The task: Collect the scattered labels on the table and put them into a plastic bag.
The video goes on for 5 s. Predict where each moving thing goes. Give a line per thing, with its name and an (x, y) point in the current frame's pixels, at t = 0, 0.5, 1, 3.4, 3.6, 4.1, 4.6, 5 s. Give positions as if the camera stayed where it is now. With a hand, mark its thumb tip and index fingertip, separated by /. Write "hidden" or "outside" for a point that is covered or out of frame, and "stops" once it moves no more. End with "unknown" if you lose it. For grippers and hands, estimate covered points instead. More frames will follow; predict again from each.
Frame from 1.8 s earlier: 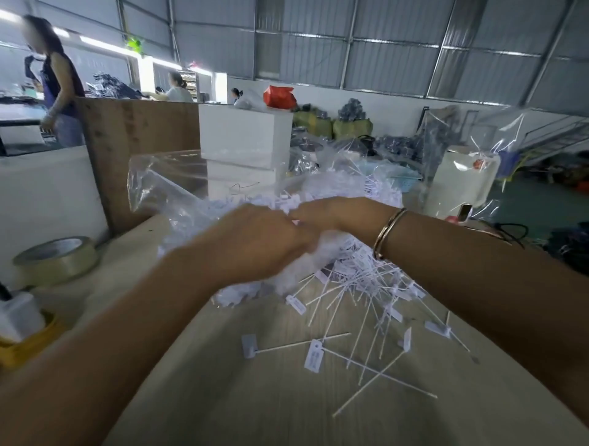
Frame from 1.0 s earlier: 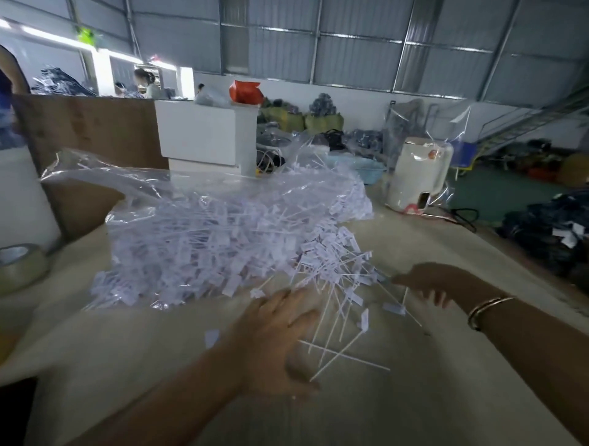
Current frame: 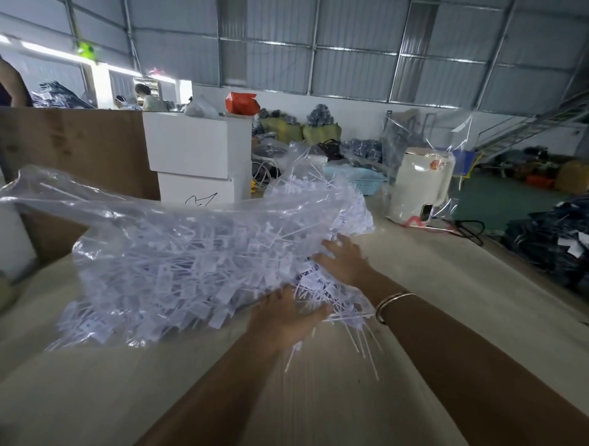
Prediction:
clear plastic bag of white labels: (179, 264) (179, 264) (179, 264) (138, 274) (135, 274) (152, 268) (108, 278) (151, 271)
large bunch of white labels: (327, 290) (324, 304) (335, 309) (201, 236) (206, 248) (199, 239) hidden hidden
left hand: (332, 305)/(292, 282) (290, 267)/(272, 277) (321, 310)/(321, 307) (75, 133)/(86, 150) (84, 109)/(99, 119) (111, 117)/(118, 118) (258, 320)/(272, 272) (273, 296)/(281, 250)
right hand: (313, 258)/(315, 244) (317, 293)/(311, 277) (309, 294)/(345, 290) (213, 233)/(210, 219) (201, 248)/(200, 238) (178, 237)/(182, 210) (282, 238)/(277, 233) (326, 299)/(349, 299)

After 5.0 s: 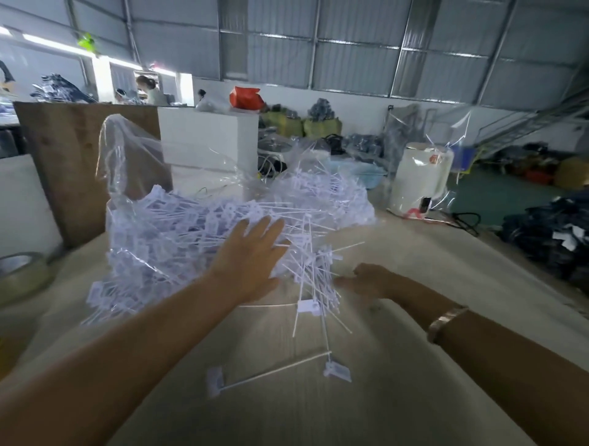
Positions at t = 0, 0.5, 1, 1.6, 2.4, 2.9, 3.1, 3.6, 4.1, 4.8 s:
clear plastic bag of white labels: (184, 244) (187, 233) (185, 230) (192, 240) (215, 241) (211, 245) (210, 246) (206, 244) (201, 245) (192, 241)
small bunch of white labels: (320, 280) (320, 280) (320, 280) (320, 280) (320, 280) (320, 280) (320, 280) (320, 280) (320, 280) (334, 288)
single white label tie: (260, 375) (260, 375) (260, 375) (260, 375) (260, 375) (260, 375) (260, 375) (260, 375) (263, 332) hidden
left hand: (283, 275)/(290, 234) (242, 216)/(239, 206) (276, 243)/(272, 240) (240, 222)/(250, 206) (257, 201)/(262, 198) (238, 224)/(268, 219) (260, 224)/(250, 230) (200, 250)/(190, 243) (184, 217)/(174, 218) (358, 344)/(326, 331)
right hand: (330, 279)/(350, 281) (333, 284)/(336, 279) (269, 311)/(267, 306) (282, 254)/(288, 269) (321, 237)/(321, 233) (339, 221)/(323, 218) (329, 158)/(320, 166) (334, 174)/(314, 168) (277, 325)/(277, 325) (329, 282)/(352, 302)

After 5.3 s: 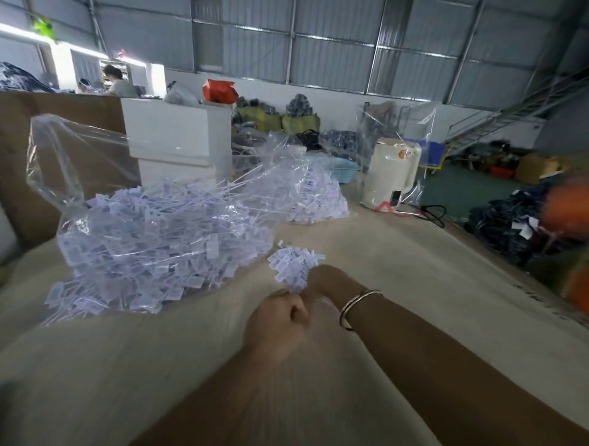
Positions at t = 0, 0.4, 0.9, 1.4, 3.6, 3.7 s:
small bunch of white labels: (302, 274) (323, 267) (337, 230) (220, 95) hidden hidden
left hand: (299, 311)/(306, 317) (294, 313)/(303, 315) (292, 314)/(304, 316) (315, 287)/(327, 277) unknown
right hand: (301, 292)/(313, 284) (332, 277)/(339, 280) (341, 233)/(344, 260) (240, 103)/(252, 138) unknown

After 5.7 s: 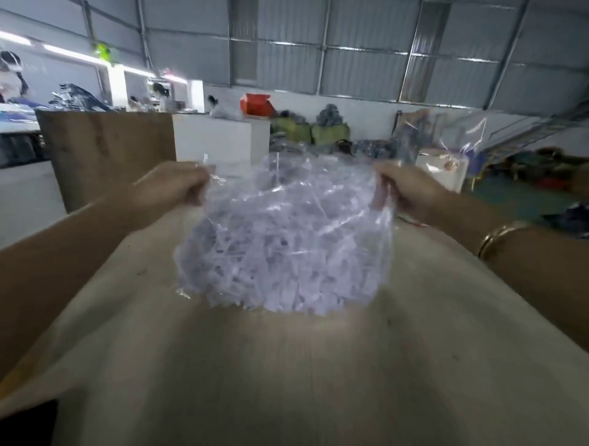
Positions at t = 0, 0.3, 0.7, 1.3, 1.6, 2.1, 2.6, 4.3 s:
clear plastic bag of white labels: (287, 239) (293, 248) (285, 254) (284, 253) (277, 253) (285, 253) (283, 256) (273, 251)
left hand: (209, 168)/(214, 181) (215, 202)/(218, 181) (225, 212)/(219, 216) (228, 185)/(214, 189) (176, 124)/(171, 137) (178, 136)/(181, 155) (159, 141)/(184, 158) (215, 227)/(192, 233)
right hand: (374, 159)/(379, 174) (389, 163)/(389, 162) (251, 199)/(236, 187) (278, 148)/(288, 166) (271, 221)/(270, 210) (322, 205)/(323, 205) (294, 185)/(284, 183) (361, 252)/(364, 253)

